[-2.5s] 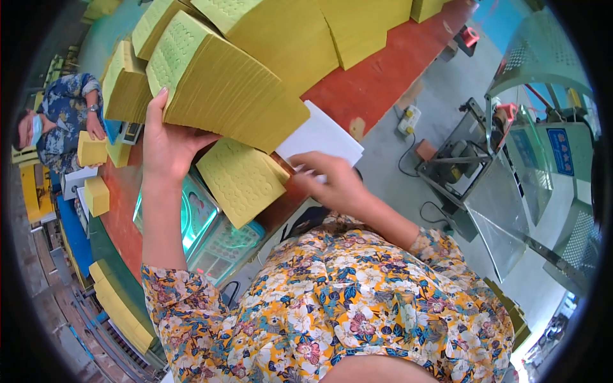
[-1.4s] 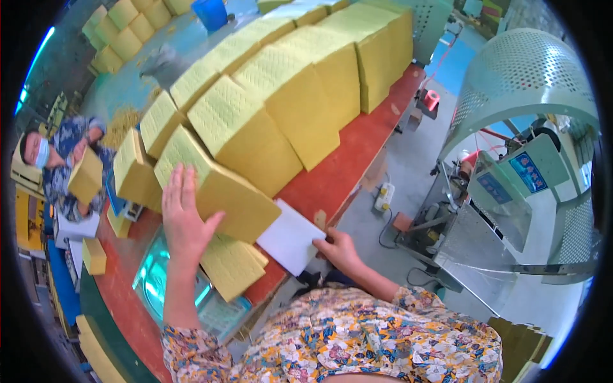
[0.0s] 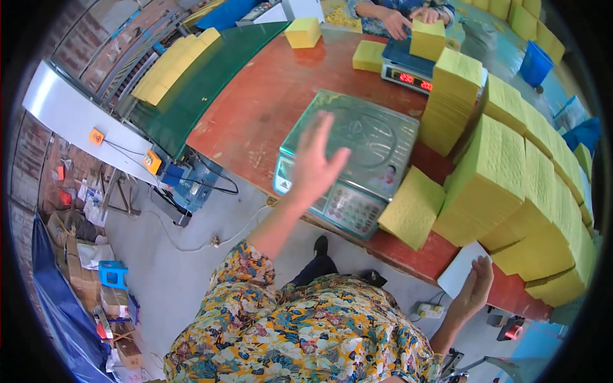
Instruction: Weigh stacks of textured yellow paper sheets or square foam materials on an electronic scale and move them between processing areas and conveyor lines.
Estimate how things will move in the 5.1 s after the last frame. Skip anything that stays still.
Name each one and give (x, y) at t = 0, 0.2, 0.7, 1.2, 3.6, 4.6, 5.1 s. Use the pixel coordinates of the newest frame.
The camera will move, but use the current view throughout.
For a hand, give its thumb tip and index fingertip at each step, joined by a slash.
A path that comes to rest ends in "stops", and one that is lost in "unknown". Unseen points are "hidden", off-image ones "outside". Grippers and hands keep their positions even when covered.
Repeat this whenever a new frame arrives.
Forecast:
electronic scale with teal trim: (350, 163) (350, 163) (345, 160) (318, 151) stops
white sheets: (463, 269) (466, 270) (466, 270) (466, 270) (431, 274) (401, 311) hidden
low pile of yellow paper: (413, 208) (413, 208) (413, 208) (413, 208) (407, 185) (395, 189) (395, 189)
left hand: (345, 153)/(327, 116) (283, 128)/(269, 118) (299, 137)/(310, 143) (266, 126)/(276, 131) (406, 216)/(430, 184) (383, 272)/(397, 262) (380, 242)/(379, 244)
right hand: (472, 274)/(485, 259) (417, 217)/(431, 194) (395, 150)/(412, 144) (355, 144)/(373, 138) (431, 294)/(428, 291) (393, 323)/(396, 320) (473, 285)/(471, 278)

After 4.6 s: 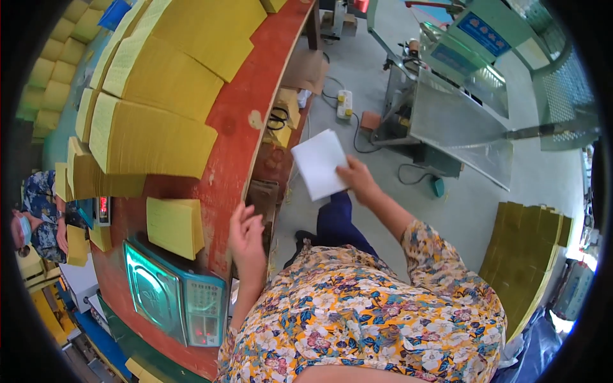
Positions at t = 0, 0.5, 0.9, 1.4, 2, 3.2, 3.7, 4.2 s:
left hand: (254, 220)/(244, 204) (235, 221)/(238, 219) (235, 209)/(235, 211) (264, 327)/(263, 322) outside outside outside outside
right hand: (338, 169)/(335, 165) (300, 72)/(295, 76) (287, 137)/(286, 143) (291, 228)/(289, 228) outside outside outside outside

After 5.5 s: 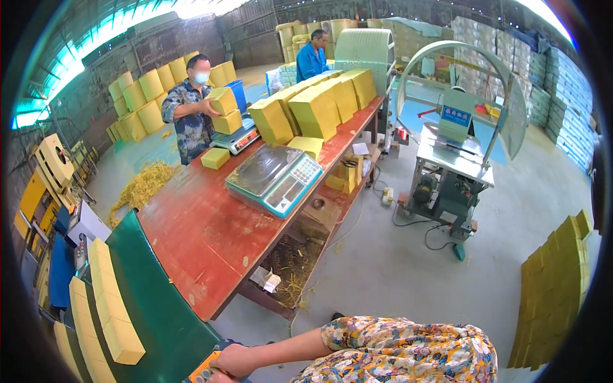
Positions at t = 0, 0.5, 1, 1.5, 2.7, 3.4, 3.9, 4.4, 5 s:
block of embossed yellow paper: (125, 342) (125, 342) (125, 342) (125, 342) (125, 342) (125, 342) (125, 342) (157, 235) (219, 227)
left hand: (227, 373)/(219, 370) (228, 373)/(221, 374) (228, 373)/(220, 374) (232, 375)/(221, 373) (240, 376)/(226, 379) (235, 379)/outside (218, 369)/(207, 370) (168, 278)/(170, 283) (228, 264)/(202, 245)
right hand: (230, 374)/(221, 368) (230, 374)/(223, 370) (231, 373)/(220, 367) (233, 375)/(222, 369) (237, 372)/(226, 370) (236, 372)/(223, 374) (225, 361)/(210, 363) (188, 275)/(186, 263) (268, 263)/(265, 264)

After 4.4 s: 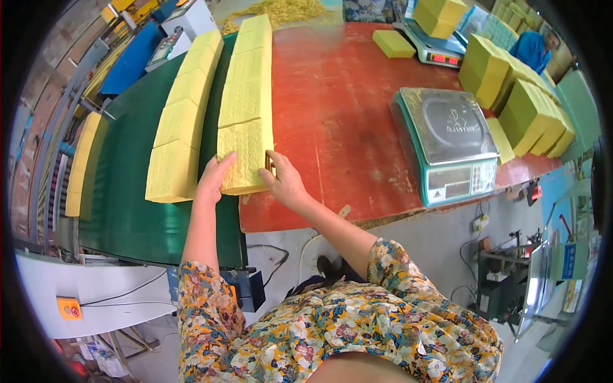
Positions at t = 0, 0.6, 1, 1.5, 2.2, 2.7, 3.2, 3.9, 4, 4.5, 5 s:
block of embossed yellow paper: (244, 158) (332, 210) (332, 208) (449, 117) (456, 112) stops
block of embossed yellow paper: (244, 103) (244, 103) (244, 103) (244, 103) (244, 103) (248, 111) (365, 177) (368, 210) (371, 215) (367, 218) (465, 72)
left hand: (236, 154)/(236, 153) (325, 209)/(312, 166) (327, 205)/(313, 177) (428, 125)/(431, 120) (363, 147)/(355, 144) (236, 113)/(232, 116) (353, 173)/(357, 151) (335, 240)/(344, 220) (342, 244)/(346, 224) (333, 247)/(336, 229) (429, 57)/(427, 56)
right hand: (264, 169)/(273, 149) (362, 226)/(358, 221) (357, 228)/(348, 226) (478, 157)/(491, 114) (475, 137)/(473, 108) (431, 147)/(424, 134) (380, 148)/(376, 127) (385, 202)/(387, 184) (387, 207)/(391, 190) (398, 199)/(394, 186) (494, 87)/(475, 78)

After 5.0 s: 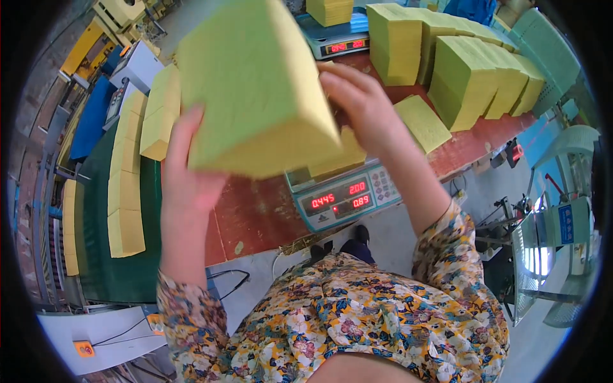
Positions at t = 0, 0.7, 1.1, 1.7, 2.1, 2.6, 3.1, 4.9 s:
block of embossed yellow paper: (340, 156) (340, 156) (340, 156) (332, 129) (335, 128) (339, 125) stops
block of embossed yellow paper: (257, 91) (309, 73) (303, 78) (303, 69) (308, 64) (319, 70) stops
left hand: (188, 115)/(213, 99) (270, 59)/(280, 69) (250, 75)/(264, 82) (280, 90)/(288, 84) (268, 102)/(278, 95) (265, 227)/(275, 221) (269, 234)/(279, 230) (430, 156)/(425, 155)
right hand: (323, 79)/(312, 75) (344, 70)/(331, 75) (346, 78)/(338, 78) (352, 65)/(336, 61) (381, 99)/(373, 86) (414, 203)/(412, 184) (406, 216)/(405, 198) (468, 146)/(461, 134)

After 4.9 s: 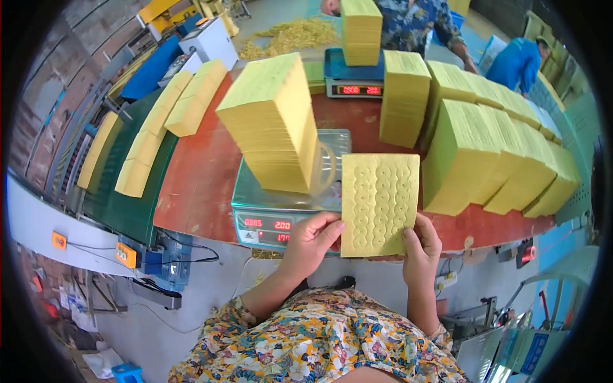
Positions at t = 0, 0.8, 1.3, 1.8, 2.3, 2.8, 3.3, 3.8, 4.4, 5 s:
thin sheaf of embossed yellow paper: (379, 204) (256, 76) (258, 81) (260, 76) hidden hidden hidden (250, 84) stops
few embossed yellow sheets: hidden hidden hidden hidden hidden hidden hidden hidden (255, 70) (368, 194)
left hand: (342, 223)/(344, 221) (233, 80)/(230, 93) (235, 85)/(232, 97) (233, 80)/(235, 95) (194, 198)/(205, 208) (201, 210)/(213, 222) (204, 195)/(215, 208) (232, 112)/(233, 96) (241, 92)/(246, 88) (351, 242)/(357, 231)
right hand: (408, 230)/(407, 214) (284, 68)/(295, 57) (291, 76)/(297, 66) (299, 72)/(302, 65) (330, 180)/(320, 172) (340, 187)/(331, 180) (343, 185)/(336, 177) (328, 190)/(320, 183) (321, 194)/(313, 187) (419, 202)/(385, 182)

